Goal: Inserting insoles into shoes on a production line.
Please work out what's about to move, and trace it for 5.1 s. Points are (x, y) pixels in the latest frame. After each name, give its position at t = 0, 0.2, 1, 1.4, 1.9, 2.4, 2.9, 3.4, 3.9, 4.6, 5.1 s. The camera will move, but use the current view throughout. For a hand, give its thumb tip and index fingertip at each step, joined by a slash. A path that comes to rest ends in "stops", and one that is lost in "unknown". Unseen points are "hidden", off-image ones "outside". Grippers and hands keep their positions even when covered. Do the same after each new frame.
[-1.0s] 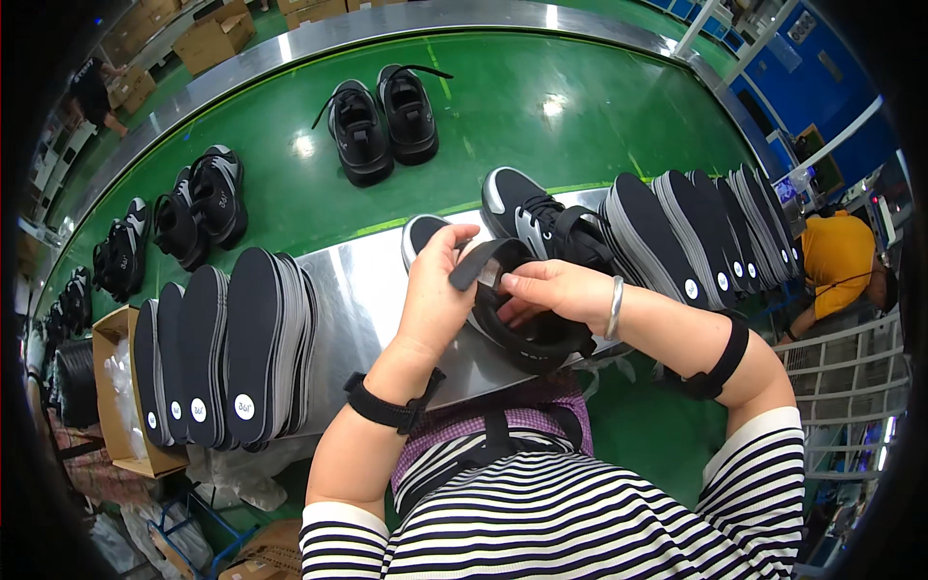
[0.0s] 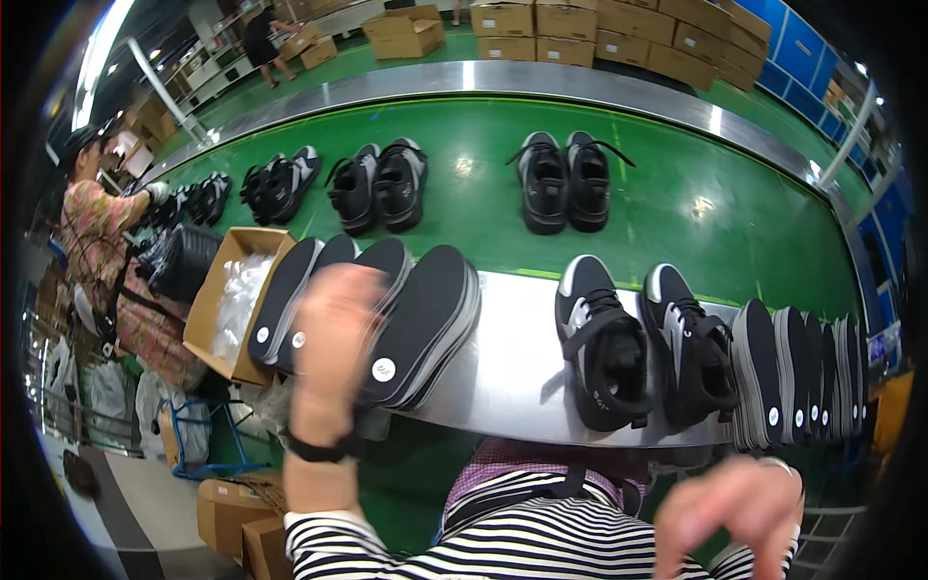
black and grey strap sneaker: (602, 348) (602, 348) (608, 337) (570, 319) (549, 311) stops
black and grey strap sneaker: (687, 348) (687, 348) (687, 348) (687, 348) (662, 369) (651, 373) (656, 376) (660, 370) (669, 358) (623, 365) (626, 337)
left hand: (357, 288)/(369, 288) (212, 281)/(181, 283) (642, 402)/(640, 367) (576, 384)/(573, 367) (671, 391)/(677, 332) (681, 347)/(669, 330) (685, 332)/(676, 328) (682, 322)/(674, 314) (642, 412)/(652, 393) (329, 281)/(335, 253) (639, 375)/(642, 316)

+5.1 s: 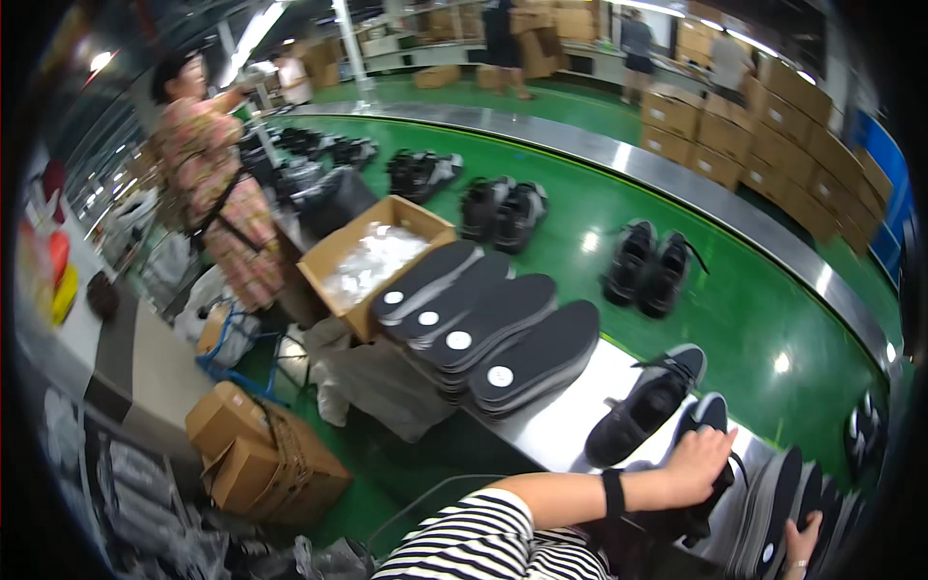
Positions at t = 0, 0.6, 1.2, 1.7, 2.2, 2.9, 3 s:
black insole with white sticker: (806, 505) (714, 523) hidden hidden hidden hidden hidden
left hand: (705, 483)/(729, 435) (729, 463)/(728, 450) (730, 464)/(730, 453) (729, 459)/(724, 451) (728, 458)/(725, 450) (729, 466)/(725, 457) (728, 468)/(724, 459)
right hand: (790, 530)/(814, 508) (755, 526)/(749, 532) (718, 545)/(737, 535) (700, 524)/(695, 494) (691, 523)/(698, 505) (671, 534)/(695, 489) (669, 534)/(693, 489)

